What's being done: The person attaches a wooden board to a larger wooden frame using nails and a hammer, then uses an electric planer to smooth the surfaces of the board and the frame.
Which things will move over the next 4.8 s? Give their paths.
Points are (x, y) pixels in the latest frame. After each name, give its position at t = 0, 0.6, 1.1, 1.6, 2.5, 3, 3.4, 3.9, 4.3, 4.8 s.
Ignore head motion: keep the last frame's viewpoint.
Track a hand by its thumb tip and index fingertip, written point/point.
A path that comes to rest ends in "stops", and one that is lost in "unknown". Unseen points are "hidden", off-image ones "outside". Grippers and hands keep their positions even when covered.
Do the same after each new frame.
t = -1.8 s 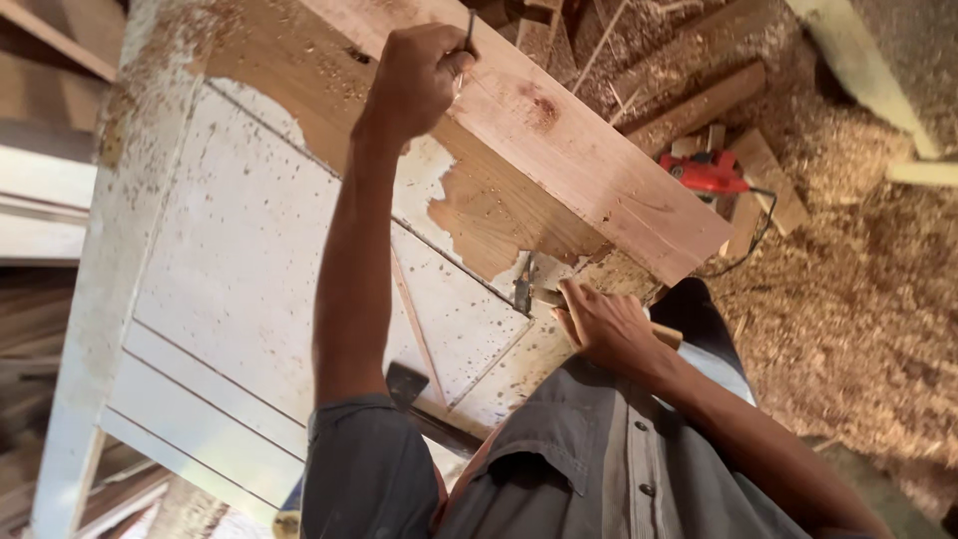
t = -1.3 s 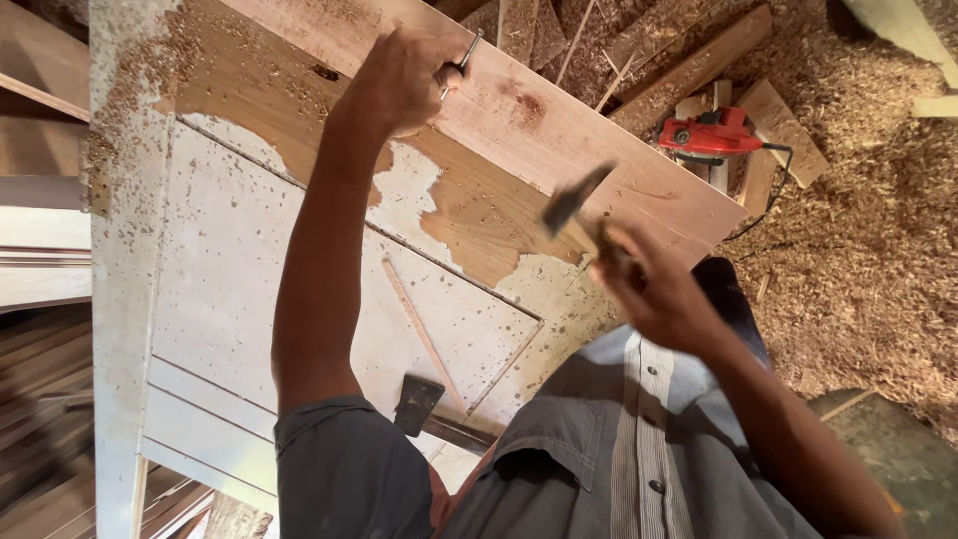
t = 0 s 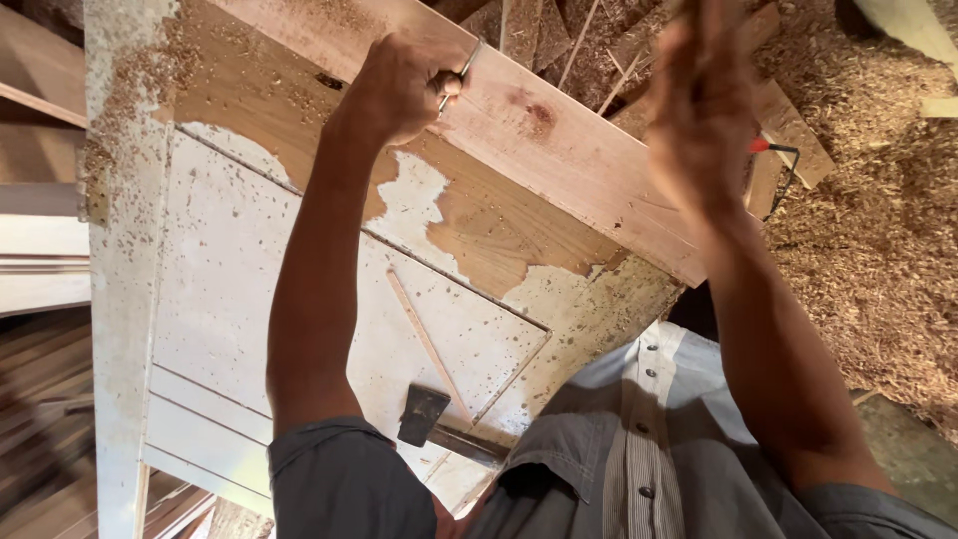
claw hammer with wooden handle: (709, 18) (573, 8) (530, 7) hidden hidden hidden hidden (528, 18) (517, 25) (503, 33)
long metal nail: (469, 61) (457, 54) (453, 53) (460, 54) (444, 65) (448, 56) (449, 75) (449, 77) (439, 76) (437, 83)
left hand: (437, 68)/(452, 76) (452, 65)/(452, 74) (443, 70)/(449, 74) (442, 65)/(446, 78) (434, 70)/(443, 80) (424, 66)/(437, 81) (425, 73)/(431, 87) (427, 79)/(437, 86) (428, 78)/(434, 94) (423, 86)/(428, 92)
right hand: (666, 32)/outside (567, 34)/outside (584, 47)/(564, 8) outside (616, 35)/(591, 23) (620, 41)/outside (622, 27)/(600, 22) (624, 50)/(608, 41) (603, 36)/outside (605, 43)/(594, 60)

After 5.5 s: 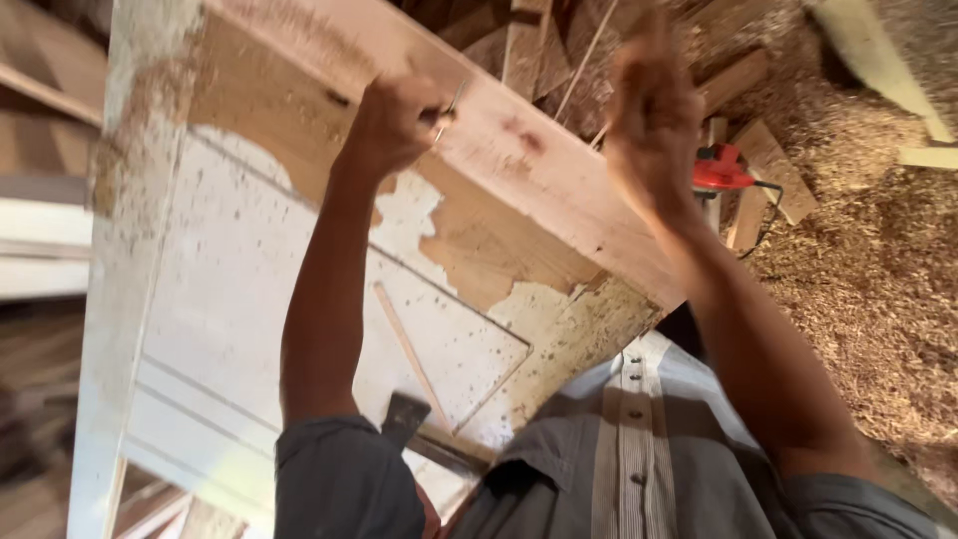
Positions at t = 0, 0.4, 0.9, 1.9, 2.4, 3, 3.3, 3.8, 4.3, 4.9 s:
claw hammer with wooden handle: (653, 30) (513, 113) (526, 291) (646, 138) (814, 9) (663, 39) (614, 53) (603, 36) hidden hidden
long metal nail: (455, 100) (444, 111) (447, 152) (453, 227) (436, 223) stops
left hand: (437, 108)/(439, 112) (436, 118)/(437, 111) (423, 165)/(424, 137) (470, 253)/(444, 246) (750, 140)/(750, 137) (728, 103)/(694, 112) (708, 114)/(695, 75) (709, 110)/(686, 114) (703, 116)/(692, 113) (700, 127)/(691, 119)
right hand: (602, 90)/(584, 66) (552, 165)/(547, 116) (554, 327)/(547, 288) (678, 172)/(668, 150) (848, 27)/(829, 23) (690, 31)/(685, 58) (616, 35)/(625, 58) (595, 33)/(590, 57) (600, 25)/(608, 43) (596, 23)/(602, 37)

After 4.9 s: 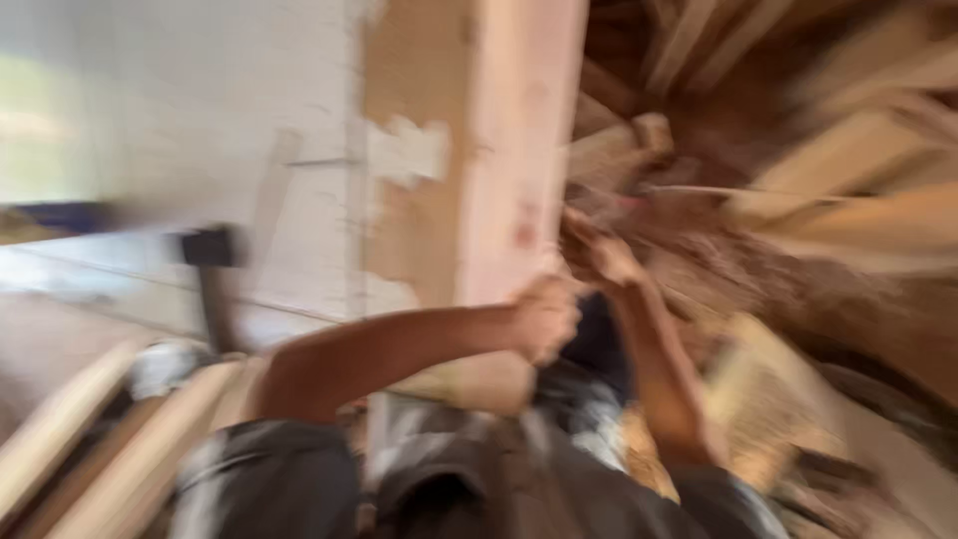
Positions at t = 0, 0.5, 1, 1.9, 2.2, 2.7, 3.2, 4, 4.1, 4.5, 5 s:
claw hammer with wooden handle: hidden hidden hidden hidden hidden hidden hidden (596, 330) (579, 334) (524, 414) (521, 386)
left hand: (536, 354)/(541, 343) (539, 348)/(539, 336) (546, 351)/(546, 339) (558, 358)/(556, 347) (557, 359)/(555, 349) (560, 370)/(560, 357) (595, 379)/(582, 361) (472, 417)/(481, 405) (477, 419)/(482, 409) (474, 422)/(481, 417) (470, 426)/(476, 414)
right hand: (576, 225)/(566, 237) (573, 232)/(567, 250) (595, 218)/(578, 218) (590, 217)/(576, 216) (591, 224)/(574, 221) (594, 209)/(573, 202) (618, 251)/(621, 266) (565, 341)/(569, 346) (555, 360)/(563, 359) (537, 433)/(536, 406) (533, 407)/(533, 377)

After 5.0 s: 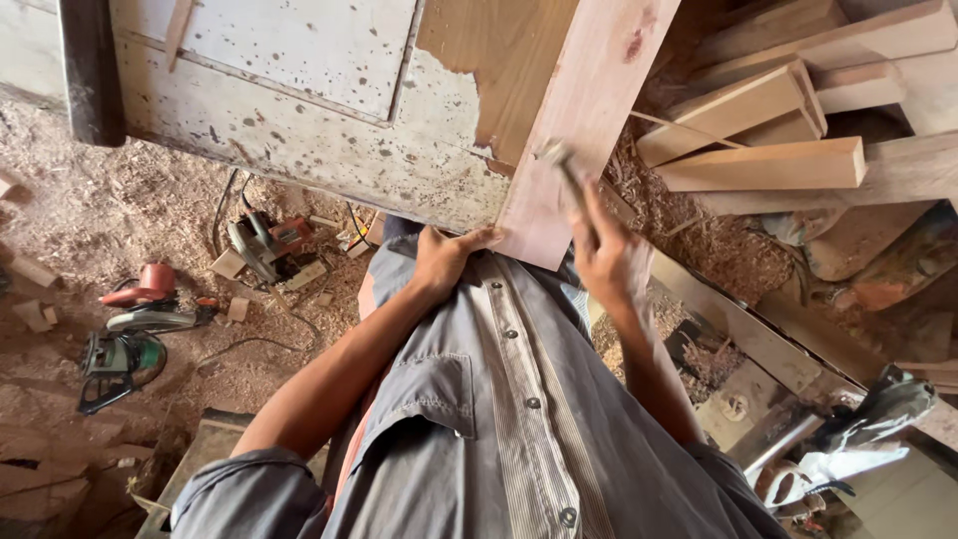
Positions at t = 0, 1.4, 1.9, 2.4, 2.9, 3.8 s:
claw hammer with wooden handle: (572, 186) (701, 263) (639, 410) (635, 404) hidden hidden
left hand: (493, 233)/(489, 226) (422, 210)/(393, 139) (355, 241)/(341, 169) (270, 354)/(251, 321) (147, 390)/(137, 375) outside
right hand: (578, 211)/(596, 172) (664, 272)/(665, 276) (619, 409)/(603, 405) (627, 408)/(618, 414) (462, 365)/(475, 357) (261, 353)/(273, 350)

